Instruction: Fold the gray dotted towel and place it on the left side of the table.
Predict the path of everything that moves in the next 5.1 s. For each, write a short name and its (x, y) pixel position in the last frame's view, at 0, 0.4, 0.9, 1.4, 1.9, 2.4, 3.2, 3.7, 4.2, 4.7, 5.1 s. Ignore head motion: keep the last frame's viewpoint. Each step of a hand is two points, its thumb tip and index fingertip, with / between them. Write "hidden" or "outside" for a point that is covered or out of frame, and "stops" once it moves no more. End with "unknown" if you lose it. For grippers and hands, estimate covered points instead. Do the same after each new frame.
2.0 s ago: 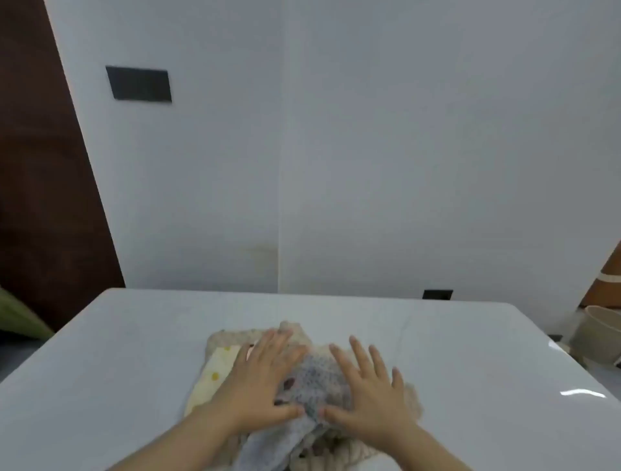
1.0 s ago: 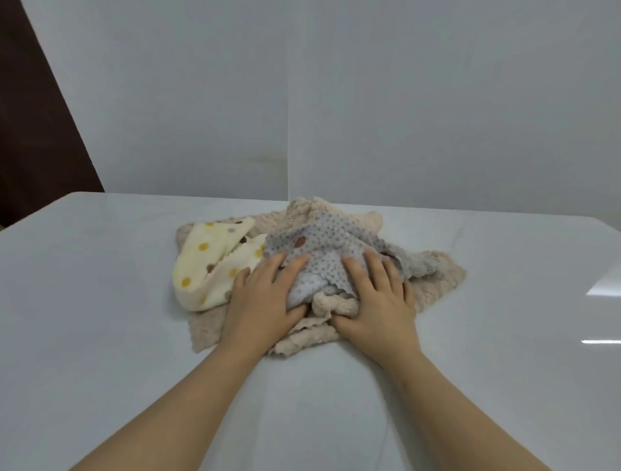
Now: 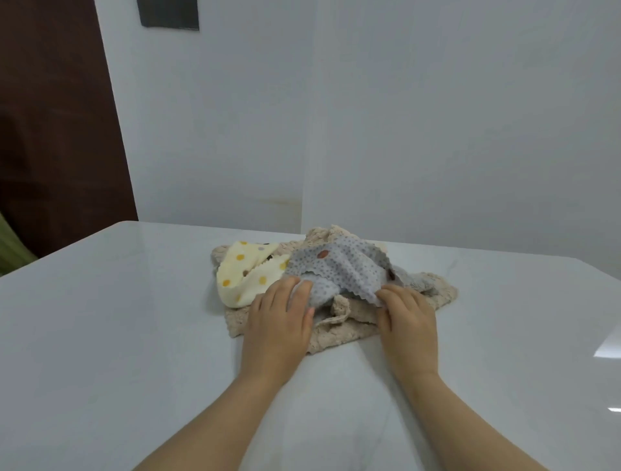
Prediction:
gray dotted towel: (337, 270) (339, 340) (321, 389) (306, 437) (317, 451) (338, 432) (341, 441) (341, 442) (337, 406) (330, 386) (329, 394)
left hand: (310, 306)/(307, 284) (302, 362)/(325, 328) (315, 440)/(326, 422) (290, 366)/(291, 342) (271, 353)/(260, 331) (265, 344)/(263, 323) (305, 387)/(301, 340) (310, 399)/(305, 375) (323, 428)/(319, 400) (304, 412)/(317, 398) (244, 386)/(254, 367)
right hand: (384, 303)/(376, 297) (384, 400)/(367, 391) (383, 376)/(368, 404) outside/(288, 392) (335, 392)/(327, 405) (407, 349)/(406, 325) (375, 371)/(377, 338) (341, 413)/(345, 407) (330, 439)/(346, 454) (349, 437)/(346, 413) (398, 372)/(389, 385)

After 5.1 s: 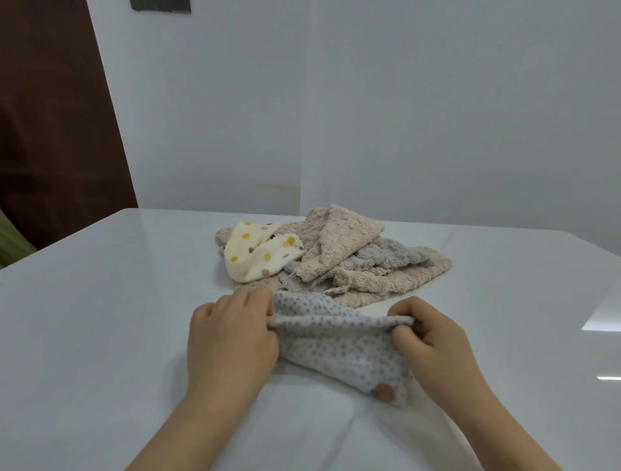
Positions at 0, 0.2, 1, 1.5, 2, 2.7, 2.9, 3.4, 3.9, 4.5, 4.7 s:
gray dotted towel: (335, 342) (335, 340) (334, 367) (331, 364) (328, 369) (325, 355) (327, 345) (333, 319) (347, 376) (339, 360) (339, 358)
left hand: (258, 342)/(268, 323) (243, 307)/(259, 296) (264, 326)/(256, 343) (257, 316)/(251, 324) (262, 331)/(260, 323) (259, 304)/(271, 291) (257, 298)/(260, 288) (246, 279)/(238, 286) (275, 335)/(274, 311) (336, 348)/(329, 310) (340, 365)/(334, 323)
right hand: (395, 324)/(387, 332) (413, 324)/(404, 322) (405, 336)/(415, 347) (400, 323)/(397, 318) (395, 329)/(388, 324) (396, 318)/(398, 317) (404, 308)/(410, 309) (431, 284)/(442, 293) (416, 307)/(422, 309) (401, 352)/(409, 308) (415, 333)/(409, 299)

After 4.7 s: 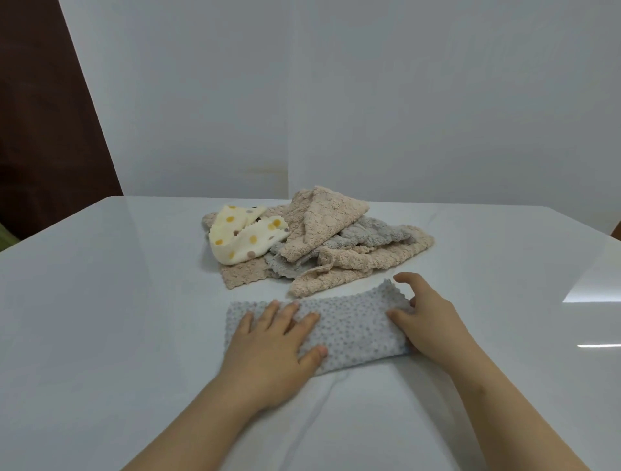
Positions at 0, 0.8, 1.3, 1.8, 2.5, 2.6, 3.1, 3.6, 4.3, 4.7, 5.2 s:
gray dotted towel: (322, 332) (327, 332) (339, 325) (330, 327) (304, 330) (306, 333) (304, 336) (306, 337) (304, 322) (289, 311) (228, 278)
left hand: (322, 338)/(318, 300) (348, 344)/(330, 300) (335, 339)/(322, 301) (315, 329)/(306, 296) (282, 306)/(286, 294) (282, 313)/(286, 301) (271, 295)/(279, 277) (300, 329)/(294, 295) (276, 313)/(266, 292) (261, 309)/(269, 301) (193, 279)/(198, 256)
right hand: (394, 306)/(389, 274) (388, 339)/(386, 285) (410, 298)/(420, 283) (363, 267)/(372, 269) (322, 310)/(315, 312) (326, 323)/(319, 323) (333, 310)/(321, 302) (310, 327)/(309, 296) (322, 322)/(340, 320) (314, 311)/(299, 290) (252, 272)/(237, 264)

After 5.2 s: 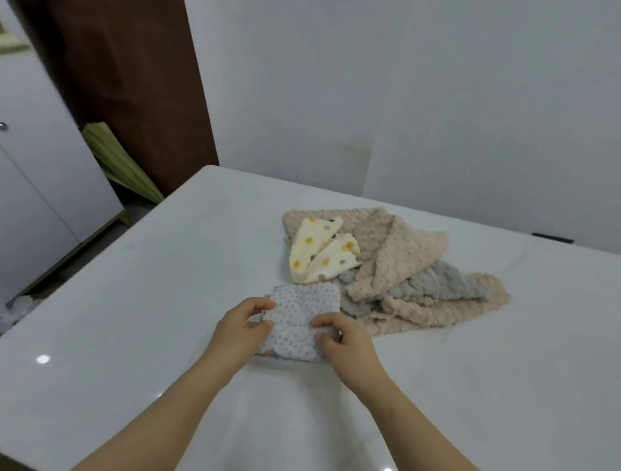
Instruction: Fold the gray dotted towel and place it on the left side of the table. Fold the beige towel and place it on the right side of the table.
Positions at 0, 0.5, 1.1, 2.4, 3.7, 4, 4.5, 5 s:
gray dotted towel: (299, 321) (165, 265) (132, 241) stops
beige textured towel: (393, 253) (393, 253) (393, 253) (395, 246) (337, 330) (349, 332) (346, 330) (344, 333)
left hand: (272, 321)/(279, 306) (135, 259)/(142, 245) (99, 241)/(114, 228) (379, 269)/(375, 257) (340, 377)/(340, 397) (322, 344)/(332, 350) (323, 319)/(319, 300) (311, 328)/(311, 327)
right hand: (319, 330)/(308, 323) (179, 276)/(168, 265) (138, 248)/(140, 234) (397, 299)/(391, 287) (392, 383)/(386, 365) (381, 355)/(373, 343) (343, 343)/(344, 329) (378, 354)/(377, 357)

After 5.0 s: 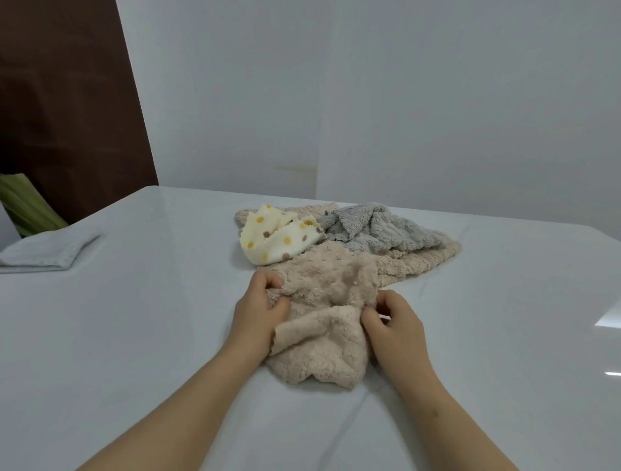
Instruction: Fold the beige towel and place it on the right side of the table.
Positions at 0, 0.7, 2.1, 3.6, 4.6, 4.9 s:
beige textured towel: (322, 316) (336, 330) (358, 359) (355, 378) (351, 376) (348, 360)
left hand: (284, 292)/(284, 285) (280, 287)/(278, 282) (280, 279)/(278, 276) (307, 306)/(299, 308) (310, 326)/(301, 326) (283, 289)/(287, 285)
right hand: (364, 303)/(364, 310) (364, 311)/(376, 341) (415, 287)/(409, 286) (368, 310)/(365, 308) (363, 306)/(359, 304) (342, 371)/(384, 360)

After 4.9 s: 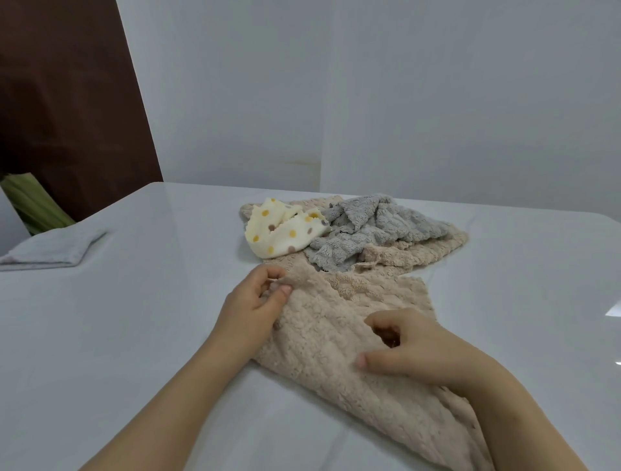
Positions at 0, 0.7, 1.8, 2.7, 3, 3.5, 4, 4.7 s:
beige textured towel: (354, 350) (341, 329) (346, 342) (341, 343) (339, 315) (353, 298) (354, 328) (356, 321)
left hand: (288, 281)/(292, 277) (267, 288)/(259, 290) (266, 284)/(249, 302) (269, 285)/(263, 292) (250, 257)/(247, 259) (247, 236)/(241, 238) (279, 293)/(282, 285) (354, 312)/(345, 274)
right hand: (348, 361)/(391, 349) (396, 307)/(401, 317) (421, 301)/(423, 307) (409, 308)/(418, 311) (427, 278)/(437, 274) (464, 252)/(483, 264) (428, 294)/(432, 279) (432, 323)/(443, 298)

